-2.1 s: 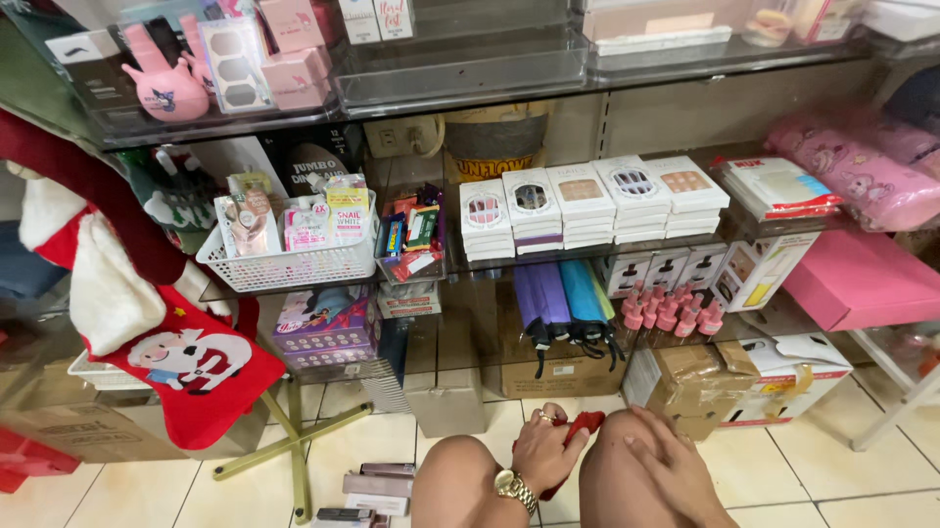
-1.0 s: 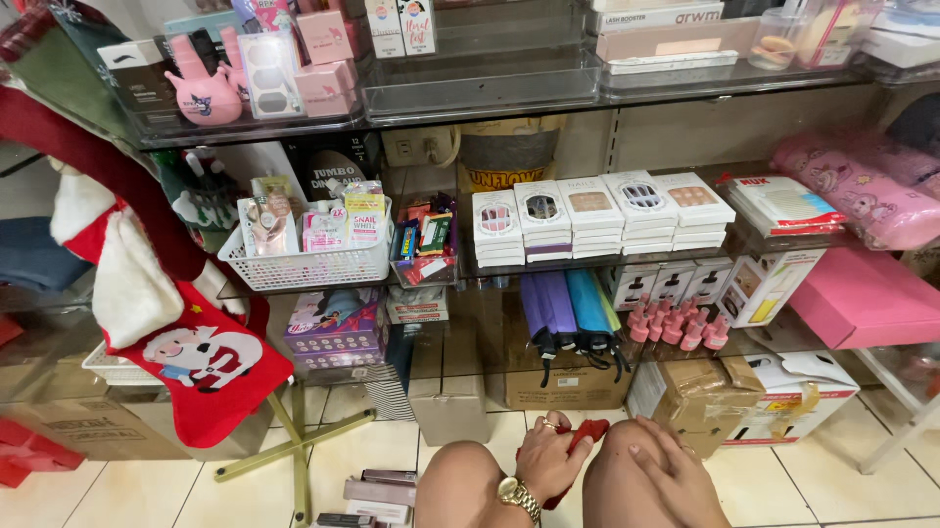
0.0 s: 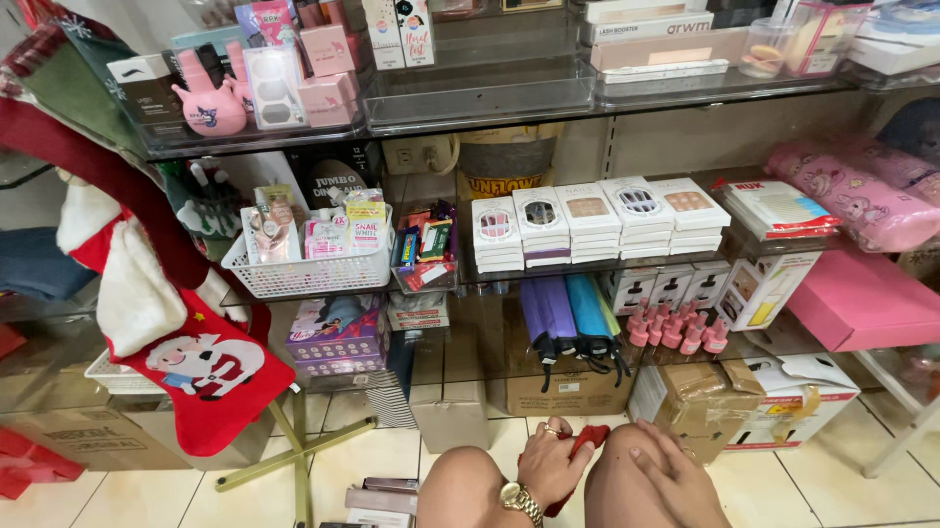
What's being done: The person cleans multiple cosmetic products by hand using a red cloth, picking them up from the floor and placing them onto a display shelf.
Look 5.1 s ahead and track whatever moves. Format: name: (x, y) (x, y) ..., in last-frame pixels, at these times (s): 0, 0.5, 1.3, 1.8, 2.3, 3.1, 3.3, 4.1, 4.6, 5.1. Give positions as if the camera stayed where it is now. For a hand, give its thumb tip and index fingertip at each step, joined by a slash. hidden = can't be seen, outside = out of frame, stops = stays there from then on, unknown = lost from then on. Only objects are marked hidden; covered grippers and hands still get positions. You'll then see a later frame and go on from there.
right hand: (638, 458)/(640, 428) (597, 428)/(602, 427) (611, 432)/(608, 436) stops

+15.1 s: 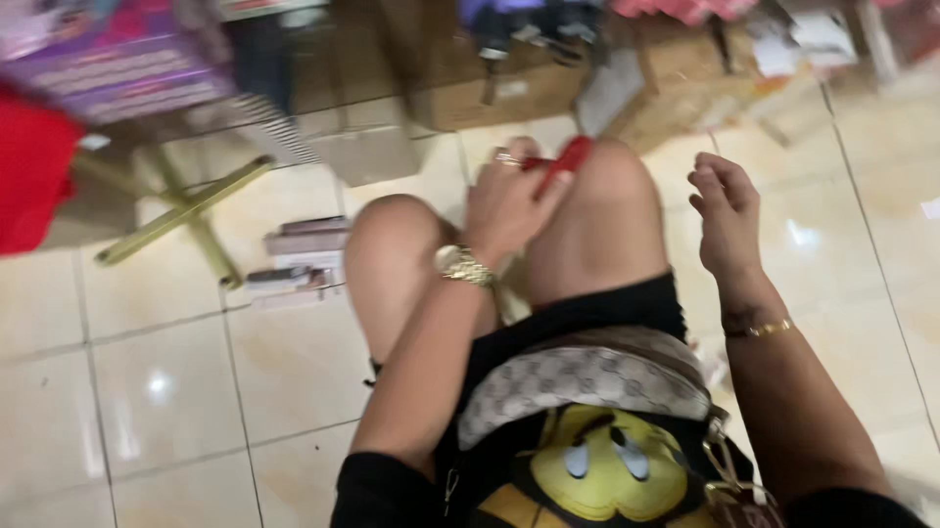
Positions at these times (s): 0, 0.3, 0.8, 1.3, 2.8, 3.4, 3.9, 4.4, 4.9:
red cloth: (562, 163) (566, 168) (534, 170) (514, 176) (485, 179) (548, 149) (587, 94) (525, 83) (468, 175)
small pink cosmetic box: hidden (752, 364) (752, 364) (752, 364) (756, 352) (781, 164) (658, 10) outside outside
silver box with round logo: hidden (752, 388) (752, 388) (752, 388) (749, 367) (758, 195) (619, 71) outside (423, 63)
left hand: (568, 183)/(554, 187) (569, 185)/(558, 186) (527, 170)/(525, 173) (517, 166)/(511, 162) (490, 173)/(478, 176) (543, 135)/(540, 144) (646, 116)/(607, 43) outside (423, 74)/(415, 50)
right hand: (701, 181)/(697, 171) (794, 281)/(801, 277) (730, 377)/(729, 382) (774, 393)/(806, 395) (760, 368)/(782, 347) (796, 207)/(813, 171) (648, 101)/(626, 8) outside outside

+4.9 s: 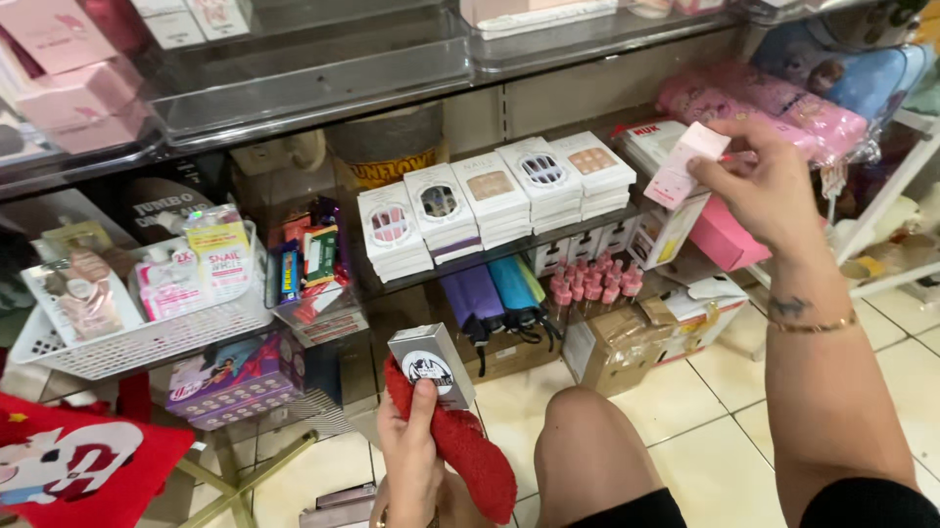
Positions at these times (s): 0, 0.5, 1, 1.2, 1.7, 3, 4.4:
red cloth: (461, 443) (476, 440) (492, 420) (496, 401) (424, 348) (410, 360) (481, 320)
small pink cosmetic box: (686, 163) (660, 172) (651, 171) stops
silver box with round logo: (432, 370) (456, 371) (470, 348) (485, 330) (484, 314) (489, 321) (482, 290)
left hand: (427, 388)/(425, 369) (453, 392)/(451, 374) (469, 369)/(463, 351) (486, 354)/(474, 335) (423, 350)/(414, 327) (402, 340)/(389, 319) (497, 356)/(494, 323)
right hand: (696, 172)/(710, 138) (653, 172)/(679, 152) (619, 235)/(593, 236) (527, 303)/(475, 303) (508, 288)/(461, 297) (489, 325)/(484, 303) (497, 293)/(472, 305)

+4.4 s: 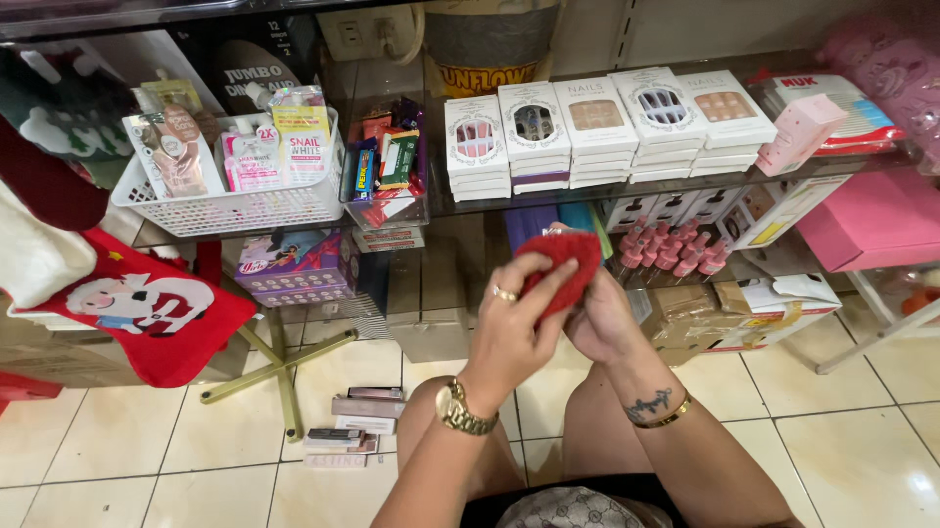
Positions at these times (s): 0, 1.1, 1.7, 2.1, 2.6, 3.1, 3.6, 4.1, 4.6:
red cloth: (561, 267) (504, 277) (558, 296) (565, 294) (528, 287) (587, 300) (589, 295) (483, 287) (536, 258)
silver box with round logo: (564, 235) (571, 270) (562, 259) (563, 256) (576, 266) (563, 260) (567, 259) (564, 283) (562, 295)
left hand: (570, 308)/(576, 273) (504, 263)/(497, 242) (553, 327)/(598, 314) (569, 322)/(604, 319) (506, 312)/(538, 304) (567, 323)/(592, 307) (564, 321)/(595, 311) (475, 284)/(477, 253) (524, 288)/(556, 262)
right hand: (579, 242)/(549, 249) (608, 239)/(556, 239) (593, 250)/(558, 237) (586, 258)/(554, 254) (613, 238)/(575, 232) (579, 258)/(560, 242) (580, 260)/(553, 246) (563, 299)/(561, 250) (549, 330)/(547, 266)

